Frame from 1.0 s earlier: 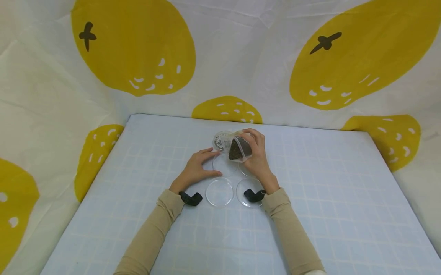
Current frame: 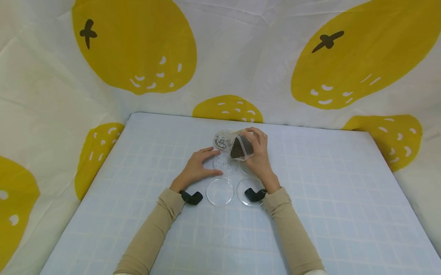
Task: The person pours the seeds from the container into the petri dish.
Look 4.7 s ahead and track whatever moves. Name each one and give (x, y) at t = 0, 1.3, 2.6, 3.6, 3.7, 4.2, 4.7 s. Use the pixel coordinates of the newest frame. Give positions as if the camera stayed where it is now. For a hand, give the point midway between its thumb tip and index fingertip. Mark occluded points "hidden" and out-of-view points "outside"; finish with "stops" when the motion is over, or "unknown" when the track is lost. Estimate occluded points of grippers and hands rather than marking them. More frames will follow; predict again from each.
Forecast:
clear plastic seed container: (242, 147) (240, 146) (244, 145) (244, 143) (245, 143) (259, 137) (288, 137)
right hand: (243, 142) (241, 141) (246, 139) (251, 140) (253, 140) (262, 136) (288, 137)

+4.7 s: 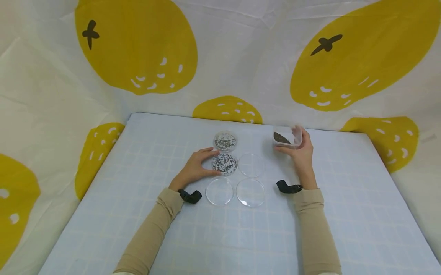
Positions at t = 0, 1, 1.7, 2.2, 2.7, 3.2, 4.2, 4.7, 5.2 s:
clear round petri dish lid: (251, 165) (251, 165) (251, 165) (251, 165) (251, 165) (251, 165) (250, 165) (244, 158) (231, 156)
right hand: (287, 138) (295, 144) (295, 142) (308, 150) (287, 157) (263, 163) (257, 163) (250, 157) (237, 154)

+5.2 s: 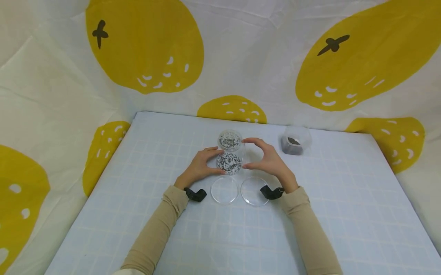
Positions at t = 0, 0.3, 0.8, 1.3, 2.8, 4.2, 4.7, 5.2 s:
clear plastic seed container: (296, 141) (296, 141) (296, 141) (296, 141) (296, 141) (296, 142) (295, 136) (276, 137)
clear round petri dish lid: (237, 154) (230, 155) (227, 157) (226, 161) stops
left hand: (223, 163) (222, 163) (220, 158) (220, 158) (216, 193) (222, 196) stops
right hand: (243, 153) (235, 153) (225, 157) (221, 164) (312, 128) (300, 142) (298, 134) (278, 139)

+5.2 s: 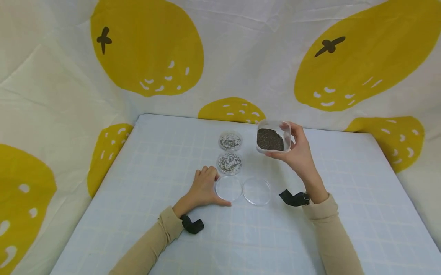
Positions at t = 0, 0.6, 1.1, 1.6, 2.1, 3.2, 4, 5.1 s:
clear plastic seed container: (274, 137) (253, 158) (246, 164) (244, 166) (242, 167) (241, 169) (241, 168) (245, 164)
right hand: (276, 140) (256, 157) (249, 164) (249, 166) (249, 166) (247, 168) (249, 166) (251, 162)

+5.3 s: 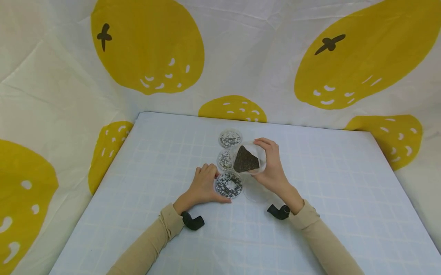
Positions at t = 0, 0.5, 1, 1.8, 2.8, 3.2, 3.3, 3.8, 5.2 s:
clear plastic seed container: (247, 158) (263, 144) (286, 138) (294, 145) stops
clear round petri dish lid: (256, 189) (256, 189) (256, 189) (256, 189) (256, 189) (256, 189) (256, 189) (258, 188) (234, 181)
right hand: (251, 156) (266, 145) (289, 136) (298, 146) (294, 166) (266, 185) (264, 189) (259, 189) (240, 179)

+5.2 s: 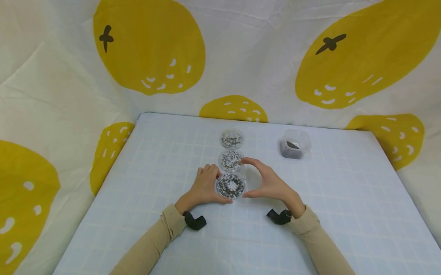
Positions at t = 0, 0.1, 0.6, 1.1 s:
right hand: (242, 179) (239, 179) (227, 183) unknown

